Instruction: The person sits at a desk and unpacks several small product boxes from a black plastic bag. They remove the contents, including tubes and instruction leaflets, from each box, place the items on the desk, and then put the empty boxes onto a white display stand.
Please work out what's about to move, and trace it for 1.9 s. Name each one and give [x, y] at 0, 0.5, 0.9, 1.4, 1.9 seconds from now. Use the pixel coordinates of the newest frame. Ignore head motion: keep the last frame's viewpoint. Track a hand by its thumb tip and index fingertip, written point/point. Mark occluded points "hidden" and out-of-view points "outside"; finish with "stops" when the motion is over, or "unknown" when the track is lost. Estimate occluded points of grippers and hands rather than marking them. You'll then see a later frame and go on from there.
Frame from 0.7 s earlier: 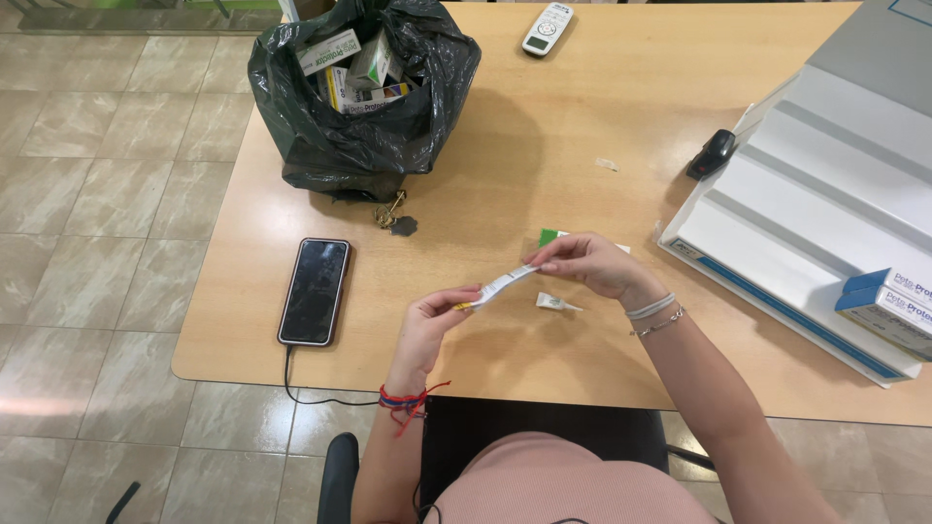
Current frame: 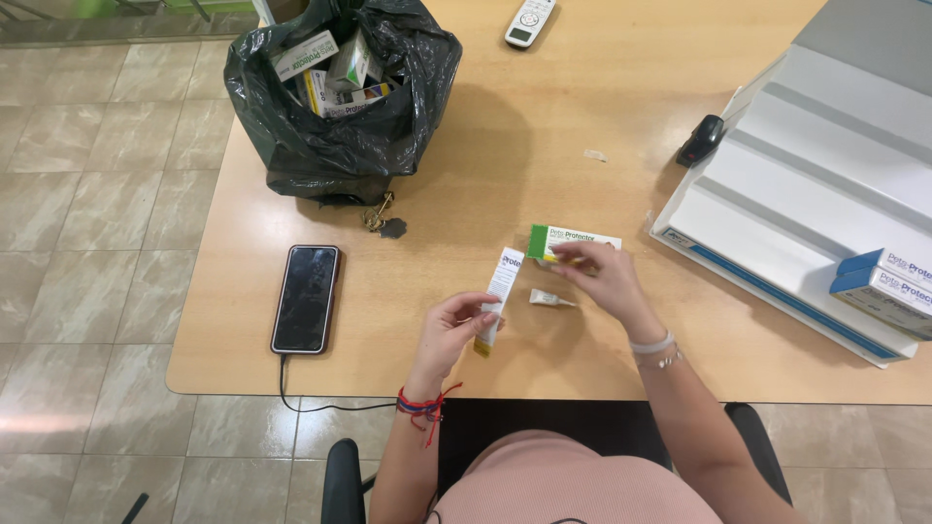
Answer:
folded white instruction leaflet: [498, 297] [464, 282] [469, 280] [487, 281] [505, 280]
small white tube: [549, 298] [549, 294] [515, 279] [502, 280] hidden
left hand: [500, 316]/[498, 295] [463, 293]/[461, 267] [469, 293]/[470, 268] [481, 288]/[483, 274] [501, 276]/[494, 268]
right hand: [555, 271]/[553, 248] [565, 304]/[562, 300] [535, 285]/[537, 277] [517, 283]/[521, 276] [522, 277]/[546, 267]

